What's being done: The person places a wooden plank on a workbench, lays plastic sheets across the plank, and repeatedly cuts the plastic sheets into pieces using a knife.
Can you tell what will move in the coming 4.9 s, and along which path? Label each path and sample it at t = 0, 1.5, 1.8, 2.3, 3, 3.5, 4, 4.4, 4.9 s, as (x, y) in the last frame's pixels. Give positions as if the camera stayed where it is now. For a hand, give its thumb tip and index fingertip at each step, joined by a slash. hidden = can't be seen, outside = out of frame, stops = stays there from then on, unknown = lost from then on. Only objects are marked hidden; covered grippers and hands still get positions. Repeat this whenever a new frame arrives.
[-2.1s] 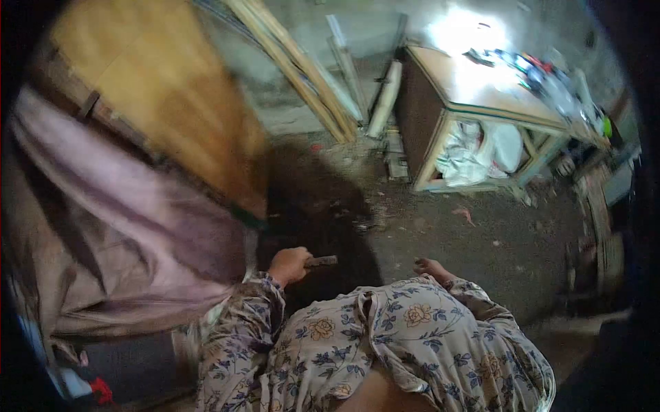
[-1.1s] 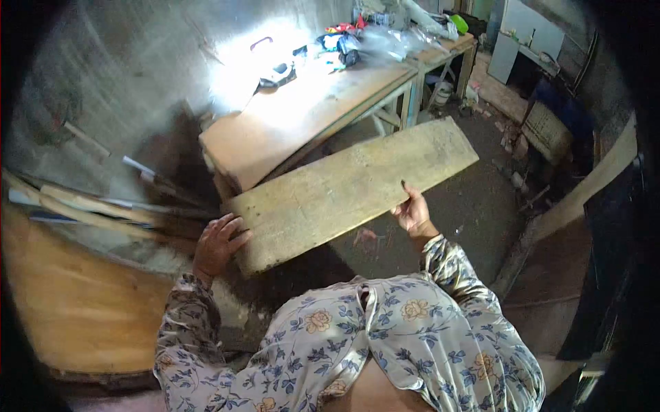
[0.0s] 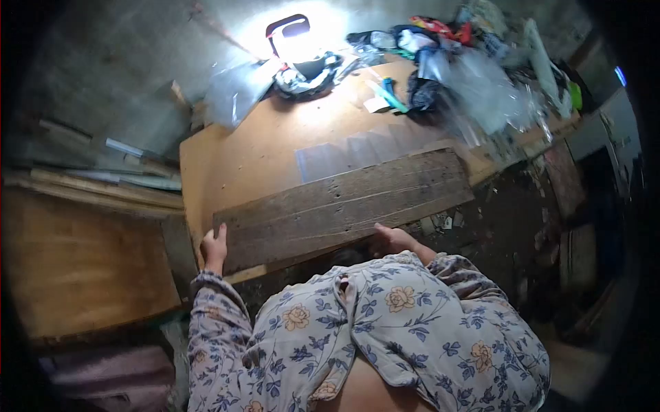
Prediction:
long wooden plank: (345, 207) (343, 200) (335, 181) stops
long clear plastic strip: (366, 148) (372, 136) (442, 70) (388, 141) (345, 172) (354, 162) (350, 164) (353, 162) (335, 166)
left hand: (225, 225)/(216, 233) (328, 245)/(327, 207) (320, 234)/(318, 195) (306, 178)/(307, 162) (263, 179)/(260, 173) (303, 172)/(277, 149) unknown
right hand: (376, 223)/(370, 237) (379, 128)/(382, 127) (455, 59)/(457, 58) (364, 157)/(368, 157) (366, 167)/(374, 148) (415, 147)/(426, 130) (383, 161)/(384, 137) (421, 144)/(427, 124) (347, 178)/(348, 152)

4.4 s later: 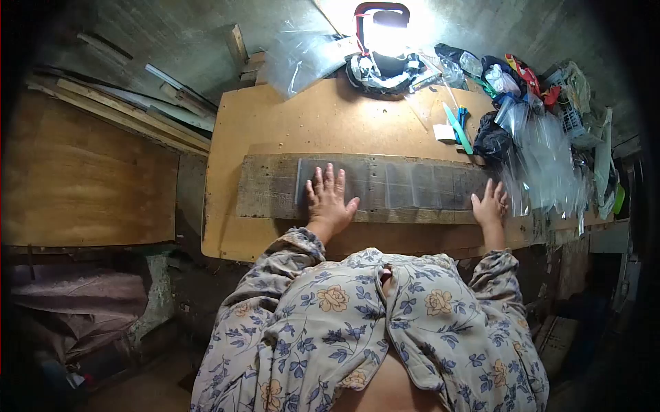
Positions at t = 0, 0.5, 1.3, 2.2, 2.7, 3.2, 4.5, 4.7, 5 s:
long clear plastic strip: (400, 185) (382, 184) (389, 185) (378, 187) (384, 187) (378, 192) stops
knife with mint green handle: (458, 129) (458, 129) (458, 129) (458, 129) (458, 129) (454, 122) (339, 177) (342, 178) (339, 183)
left hand: (359, 200)/(343, 170) (308, 184)/(298, 162) (305, 171)/(300, 168) (304, 193)/(298, 168) stops
right hand: (471, 194)/(485, 176) (388, 201)/(399, 174) (402, 203)/(413, 177) (439, 203)/(452, 179) unknown

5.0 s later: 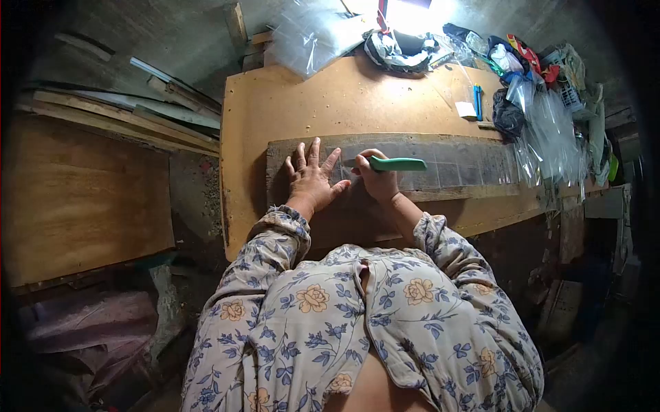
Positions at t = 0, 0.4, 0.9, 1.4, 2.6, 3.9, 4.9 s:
long clear plastic strip: (415, 173) (415, 173) (423, 166) (429, 163) (432, 163) (399, 165) hidden
knife with mint green handle: (386, 164) (380, 164) (422, 155) (492, 158) (510, 173) (472, 156) (515, 172)
right hand: (358, 157)/(360, 158) (354, 159)/(357, 164) (395, 144)/(396, 149) (477, 145)/(478, 143) (496, 165)/(493, 163) (450, 145)/(450, 144) (497, 165)/(495, 168)

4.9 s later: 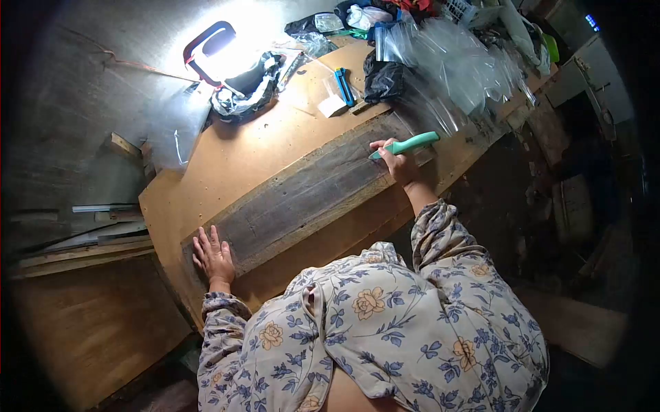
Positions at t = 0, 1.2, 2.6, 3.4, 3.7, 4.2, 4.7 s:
long clear plastic strip: hidden (266, 206) (328, 184) (305, 216) (310, 191) (283, 202) (299, 211)
knife with mint green handle: (403, 145) (321, 119) (413, 123) (468, 143) (466, 108) (336, 121) (445, 117)
right hand: (381, 149)/(381, 152) (300, 129)/(301, 128) (415, 120)/(412, 121) (446, 126)/(448, 116) (441, 99)/(439, 98) (312, 137)/(311, 133) (423, 106)/(420, 103)

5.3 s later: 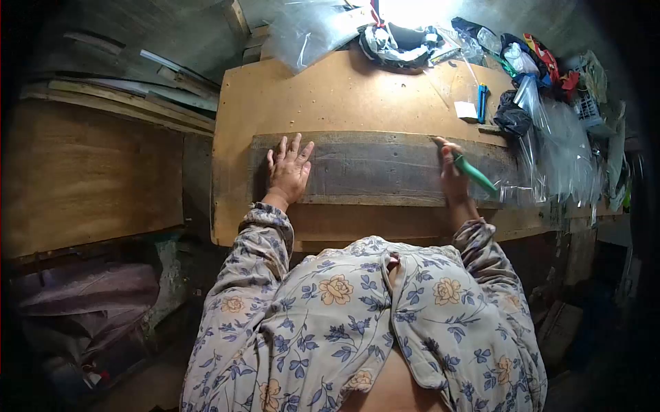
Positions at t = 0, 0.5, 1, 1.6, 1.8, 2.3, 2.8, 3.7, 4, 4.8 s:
long clear plastic strip: (384, 170) (374, 167) (371, 167) (372, 168) (371, 168) (396, 169) (406, 168) (355, 174) (361, 180) (378, 168)
knife with mint green handle: (469, 170) (476, 167) (464, 165) (458, 162) (459, 161) (485, 172) (512, 183) (509, 169) (491, 175) (481, 167)
left hand: (307, 165)/(312, 143) (283, 165)/(281, 141) (321, 170)/(303, 139) (301, 161)/(289, 138) (301, 160)/(289, 137) (312, 165)/(291, 137) (311, 164)/(291, 137) (189, 184)/(191, 174) (229, 165)/(216, 149) (298, 154)/(297, 133)
right hand: (445, 150)/(440, 146) (455, 149)/(453, 143) (444, 147)/(440, 142) (437, 144)/(434, 139) (438, 142)/(436, 138) (473, 152)/(474, 150) (495, 173)/(490, 171) (493, 155)/(491, 151) (473, 158)/(472, 153) (464, 150)/(461, 147)

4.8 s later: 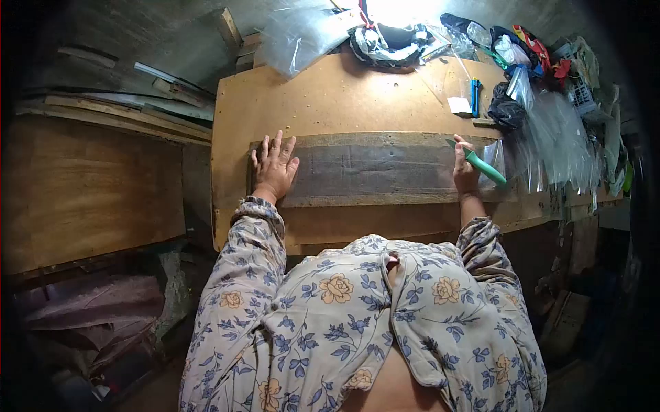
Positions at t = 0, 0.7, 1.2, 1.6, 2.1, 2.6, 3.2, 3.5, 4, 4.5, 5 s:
long clear plastic strip: (375, 169) (389, 169) (391, 168) (397, 168) (403, 167) (363, 181) (382, 169) (397, 167) (390, 169) (384, 172) (378, 169)
knife with mint green handle: (477, 162) (496, 172) (501, 177) (508, 175) (504, 172) (514, 186) (444, 163) (498, 156) (556, 181) (456, 176) (461, 163)
right hand: (460, 146)/(457, 142) (480, 154)/(479, 152) (488, 157)/(486, 154) (492, 167)/(486, 164) (489, 165)/(485, 159) (500, 170)/(500, 165) (427, 154)/(428, 147) (482, 145)/(485, 140) (545, 161)/(549, 154) (436, 162)/(436, 157) (439, 149)/(438, 148)

